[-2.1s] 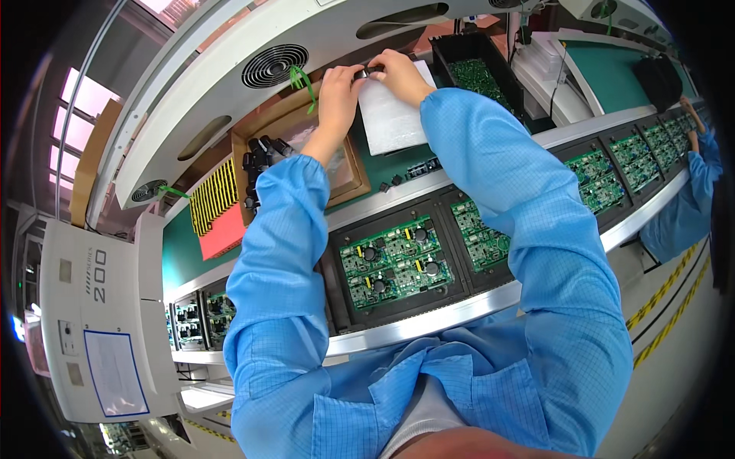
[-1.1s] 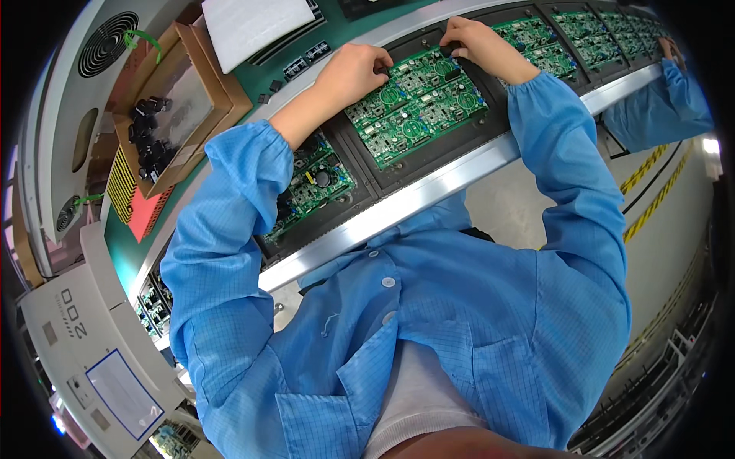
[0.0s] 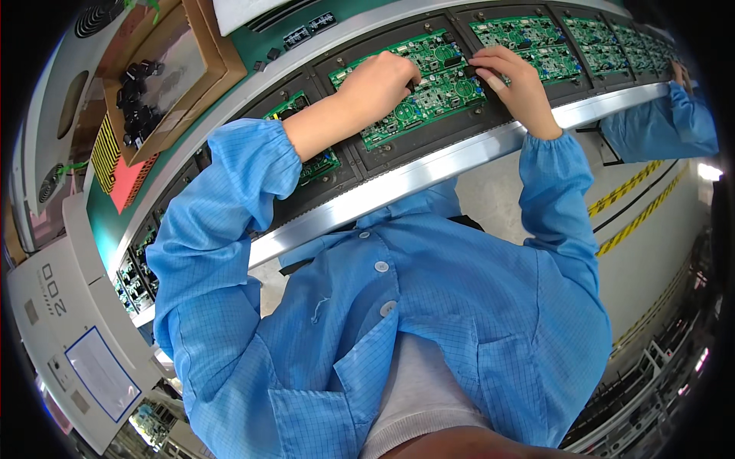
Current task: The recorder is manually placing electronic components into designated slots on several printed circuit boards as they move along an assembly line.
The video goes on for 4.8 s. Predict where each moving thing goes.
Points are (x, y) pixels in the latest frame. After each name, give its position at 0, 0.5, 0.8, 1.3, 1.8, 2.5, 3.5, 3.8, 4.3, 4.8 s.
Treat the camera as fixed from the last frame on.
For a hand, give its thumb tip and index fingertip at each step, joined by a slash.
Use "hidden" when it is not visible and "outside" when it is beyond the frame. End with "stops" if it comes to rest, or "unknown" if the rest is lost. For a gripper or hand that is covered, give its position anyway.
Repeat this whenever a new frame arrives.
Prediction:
white foam sheet: (247, 8) (247, 8) outside hidden hidden hidden hidden hidden hidden hidden
yellow and black transformer: hidden hidden hidden hidden hidden hidden (123, 224) (206, 110) (422, 54) (417, 53)
yellow and black transformer: hidden hidden hidden hidden hidden hidden (127, 217) (231, 98) (443, 55) (436, 51)
left hand: (405, 92)/(416, 80) (412, 92)/(412, 87) (296, 22)/outside (286, 57)/(293, 38) (151, 159)/(150, 150) (121, 167)/(111, 162) (118, 178)/(113, 180) (116, 176)/(111, 174) (112, 174)/(109, 176) (115, 185)/(107, 178)
right hand: (482, 69)/(476, 60) (507, 93)/(503, 85) (496, 91)/(492, 82) (498, 88)/(495, 81) (474, 60)/(467, 50) (119, 179)/(114, 174) (128, 228)/(124, 218) (242, 107)/(223, 90) (440, 64)/(433, 44) (432, 59)/(424, 44)

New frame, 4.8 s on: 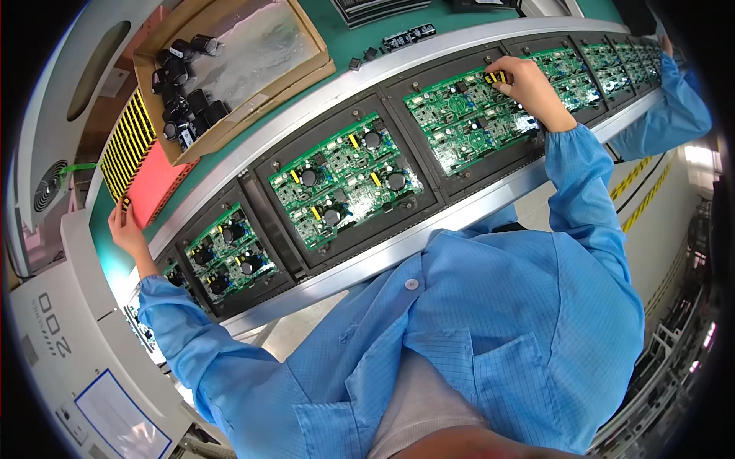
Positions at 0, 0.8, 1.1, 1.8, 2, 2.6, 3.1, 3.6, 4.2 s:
yellow and black transformer: (503, 77) (507, 111) stops
yellow and black transformer: (125, 203) (307, 93) (428, 98) (429, 99) (432, 99) stops
yellow and black transformer: hidden (298, 102) (419, 100) (423, 101) (425, 100) (449, 138) (452, 140) (455, 141) (459, 142)
left hand: (127, 206)/(118, 198) (305, 103)/(296, 82) (425, 107)/(423, 91) (426, 107)/(427, 91) (428, 104)/(429, 88) (444, 146)/(454, 131) (448, 148)/(452, 134) (447, 150)/(454, 134) (210, 87)/(226, 70)
right hand: (497, 83)/(490, 69) (509, 119)/(503, 100) (507, 121)/(504, 105) (507, 121)/(504, 106) (506, 120)/(502, 106) (509, 117)/(505, 106) (522, 103)/(521, 95) (529, 98)/(527, 93) (397, 47)/(374, 33)

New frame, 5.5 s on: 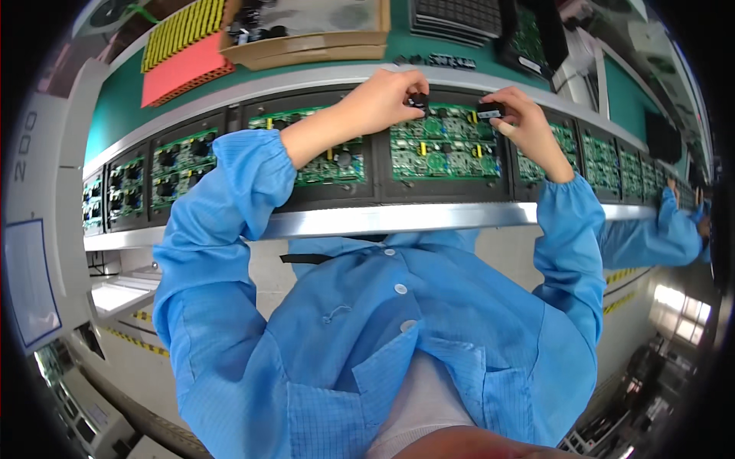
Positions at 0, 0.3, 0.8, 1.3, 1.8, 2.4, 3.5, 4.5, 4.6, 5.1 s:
black cylindrical capacitor: (417, 101) (433, 122) (439, 124) stops
black cylindrical capacitor: (490, 111) (495, 129) stops
black cylindrical capacitor: hidden hidden hidden hidden hidden (349, 81) (437, 164) hidden hidden hidden
black cylindrical capacitor: hidden hidden (357, 26) (357, 26) (383, 30) (419, 37) (494, 169) stops
left hand: (422, 113)/(425, 93) (428, 133)/(444, 118) (428, 130)/(445, 120) (329, 32)/(324, 14) (303, 57)/(301, 40) (366, 104)/(363, 64) (429, 175)/(446, 159) (433, 167)/(438, 161) (432, 168)/(437, 162) (430, 166)/(443, 157)
right hand: (496, 121)/(488, 101) (498, 139)/(494, 117) (482, 137)/(485, 121) (490, 138)/(496, 121) (360, 27)/(364, 18) (414, 59)/(411, 31) (492, 182)/(490, 161) (495, 175)/(492, 153) (500, 173)/(495, 149) (563, 46)/(560, 38)

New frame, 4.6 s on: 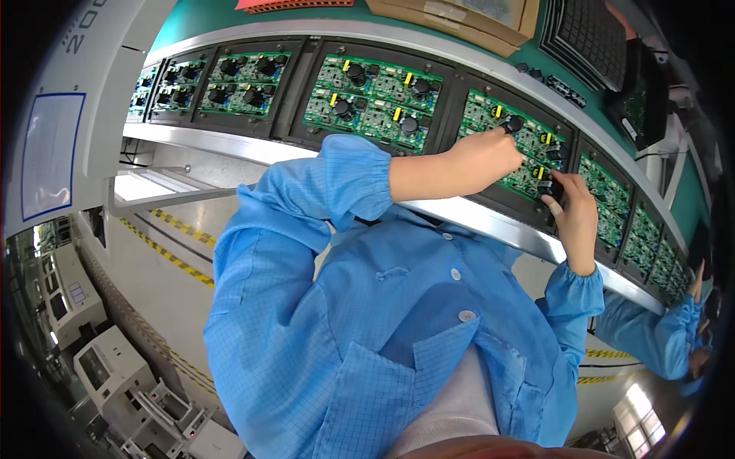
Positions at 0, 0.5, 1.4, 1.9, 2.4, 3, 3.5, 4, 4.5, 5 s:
left hand: (491, 166)/(497, 162) (489, 163)/(504, 160) (627, 121)/(627, 118) (633, 105)/(630, 102) unknown
right hand: (552, 198)/(556, 172) (650, 106)/(650, 97) (659, 113)/(655, 110) (619, 233)/(622, 227) (610, 228)/(615, 223) (611, 227)/(616, 222) (617, 231)/(622, 227) (615, 234)/(621, 231) (610, 245)/(615, 243) (615, 246)/(617, 243)

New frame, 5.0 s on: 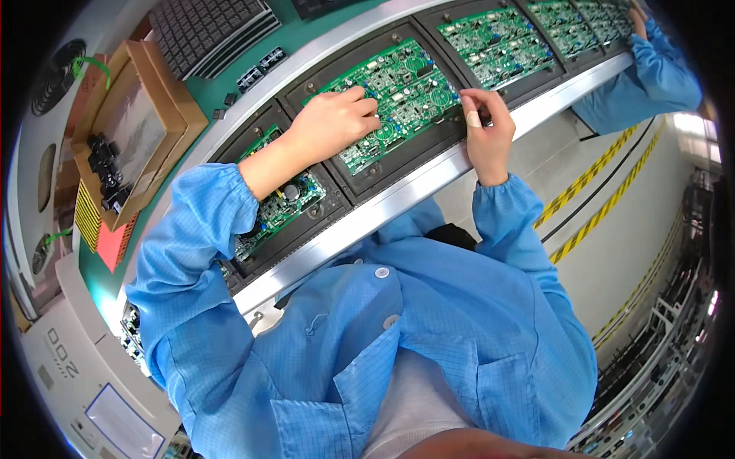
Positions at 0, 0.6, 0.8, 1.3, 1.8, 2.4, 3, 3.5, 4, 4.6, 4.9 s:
left hand: (361, 126)/(365, 126) (365, 126)/(363, 124) (367, 123)/(366, 122) (372, 172)/(394, 163) (420, 254)/(426, 249) (407, 242)/(404, 241) (414, 236)/(413, 234) (416, 235)/(416, 233) (423, 234)/(421, 231) (401, 241)/(400, 245) (401, 244)/(401, 249)
right hand: (465, 98)/(465, 92) (475, 91)/(474, 85) (471, 89)/(472, 83) (472, 87)/(489, 66) (459, 88)/(483, 52) (442, 91)/(471, 48) unknown

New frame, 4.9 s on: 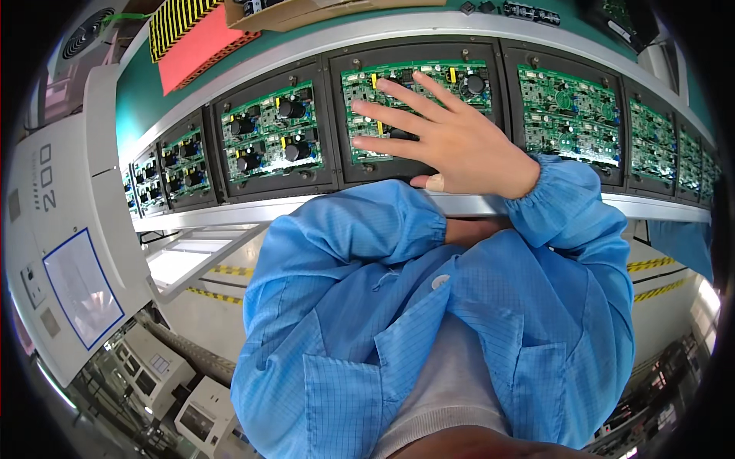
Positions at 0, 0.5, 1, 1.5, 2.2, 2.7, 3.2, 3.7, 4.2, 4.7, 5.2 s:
small black block components: hidden hidden hidden hidden (595, 76) (576, 87) (582, 128) hidden hidden hidden hidden
small black block components: hidden hidden hidden hidden hidden hidden hidden hidden hidden (618, 103) (617, 139)
left hand: (477, 229)/(473, 233) (485, 231)/(482, 237) (502, 226)/(501, 233) (529, 231)/(531, 240) (529, 237)/(530, 245) (528, 240)/(531, 245) (533, 241)/(537, 245) (531, 243)/(535, 245) (533, 241)/(537, 240) (537, 243)/(540, 242) (543, 243)/(546, 252)
right hand: (419, 183)/(357, 147) (420, 183)/(360, 148) (429, 181)/(390, 145) outside (597, 82)/(593, 63) (578, 96)/(573, 78) (584, 134)/(585, 119) (592, 116)/(593, 103) (596, 2)/outside (620, 111)/(616, 94) (619, 148)/(619, 135)

